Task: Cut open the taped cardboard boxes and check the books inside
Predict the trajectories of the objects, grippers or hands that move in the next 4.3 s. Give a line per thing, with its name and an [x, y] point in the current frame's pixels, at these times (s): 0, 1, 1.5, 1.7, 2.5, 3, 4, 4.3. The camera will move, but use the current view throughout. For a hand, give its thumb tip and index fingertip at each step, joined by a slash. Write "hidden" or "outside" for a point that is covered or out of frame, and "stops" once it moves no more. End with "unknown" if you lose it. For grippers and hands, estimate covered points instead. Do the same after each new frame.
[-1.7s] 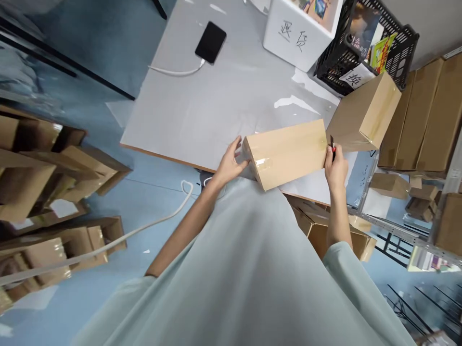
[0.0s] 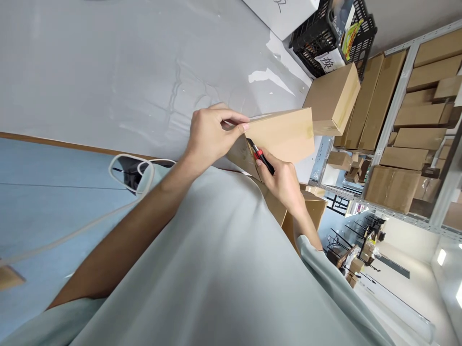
red and black utility knife: [260, 156] [255, 157] [268, 188] [272, 193] [263, 175] [264, 174] [266, 176] [260, 175]
right hand: [259, 161]/[250, 154] [256, 164]/[251, 159] [270, 197]/[267, 186] [274, 201]/[269, 183] [267, 182]/[262, 174] [268, 180]/[263, 174] [271, 185]/[264, 178] [266, 185]/[261, 175]

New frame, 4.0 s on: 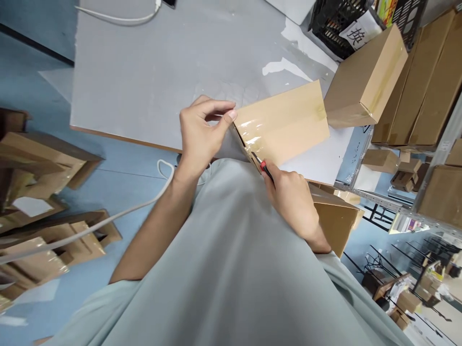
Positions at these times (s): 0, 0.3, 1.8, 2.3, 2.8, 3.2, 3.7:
long taped cardboard box: [278, 125] [279, 122] [276, 124] [251, 118] [238, 117] [233, 115] [238, 116]
red and black utility knife: [263, 166] [258, 165] [333, 139] [295, 150] [300, 135] [296, 130] [295, 143]
left hand: [242, 110]/[239, 108] [240, 110]/[237, 107] [228, 103]/[226, 93] [273, 104]/[276, 94] [293, 128]/[296, 124] stops
right hand: [266, 176]/[263, 168] [261, 175]/[260, 166] [332, 133]/[325, 132] [295, 152]/[288, 146] [300, 139]/[293, 129] [297, 136]/[293, 130] [298, 150]/[289, 147]

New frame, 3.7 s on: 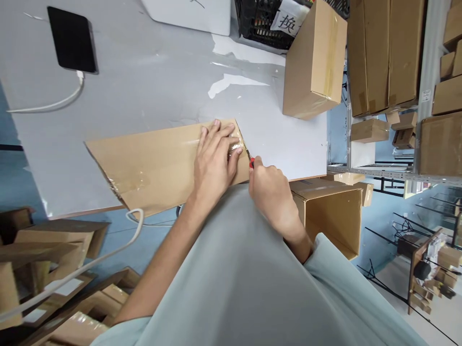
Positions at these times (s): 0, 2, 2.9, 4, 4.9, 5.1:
long taped cardboard box: [170, 166] [214, 159] [182, 165] [205, 162] [198, 150] [234, 149]
red and black utility knife: [251, 162] [285, 141] [184, 172] [278, 138] [277, 145] [292, 133]
left hand: [240, 150]/[243, 143] [151, 166]/[156, 155] [160, 188]/[161, 161] [170, 185]/[153, 157] [134, 175]/[118, 161] unknown
right hand: [255, 169]/[247, 168] [274, 141]/[278, 141] [172, 180]/[195, 172] [280, 138]/[283, 139] [272, 140]/[272, 149] [283, 131]/[284, 131]

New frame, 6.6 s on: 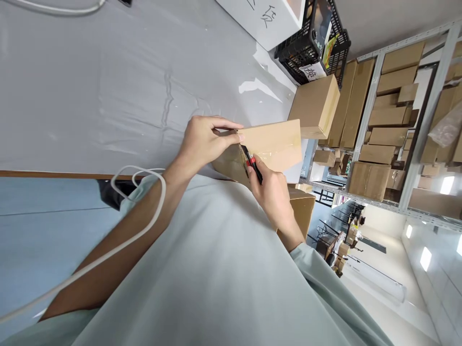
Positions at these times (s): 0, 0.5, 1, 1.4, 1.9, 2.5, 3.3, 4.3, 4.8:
long taped cardboard box: [263, 149] [265, 152] [270, 158] [274, 158] [269, 163] [269, 162] [265, 154] [235, 153] [236, 152]
red and black utility knife: [252, 162] [247, 162] [250, 190] [299, 158] [290, 170] [289, 168] [284, 173] [267, 154] [288, 154]
left hand: [243, 135]/[245, 130] [244, 142]/[248, 135] [245, 144]/[247, 138] [260, 148]/[240, 132] [271, 152]/[262, 128] [298, 165]/[292, 158] [289, 159]/[290, 152] [228, 147]/[199, 120] unknown
right hand: [251, 167]/[249, 156] [251, 173]/[249, 168] [258, 195]/[253, 184] [298, 164]/[292, 160] [293, 171]/[286, 172] [292, 171]/[289, 161] [293, 179]/[286, 176] [262, 151]/[260, 153] [288, 147]/[284, 148]

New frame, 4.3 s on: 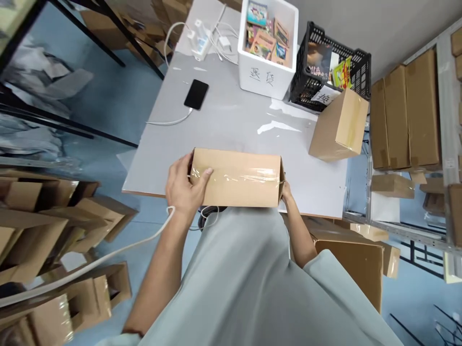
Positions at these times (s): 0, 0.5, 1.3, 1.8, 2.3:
long taped cardboard box: [237, 178] [244, 177] [249, 180] [245, 184] [246, 178]
red and black utility knife: [284, 179] [301, 175] [294, 181] [297, 186] [301, 192]
right hand: [276, 176]/[276, 179] [297, 167]/[296, 169] [291, 183]/[294, 181] [278, 180]/[278, 169] [275, 166]/[275, 163]

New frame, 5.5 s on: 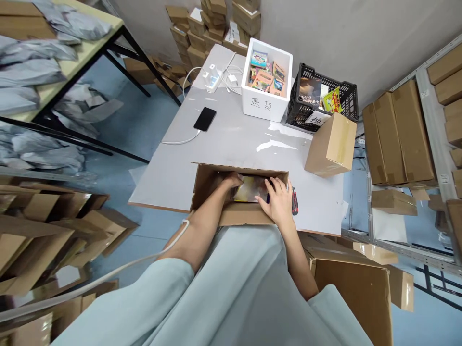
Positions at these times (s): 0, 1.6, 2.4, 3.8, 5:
yellow and blue cartoon book: hidden [252, 174] [127, 143] [245, 150] [243, 165]
translucent white wrapping sheet: hidden [261, 187] [255, 179] hidden hidden
right hand: [256, 195]/[263, 180] [270, 178]/[270, 169] [241, 183]/[245, 182] [267, 174]/[262, 165] [263, 172]/[258, 165]

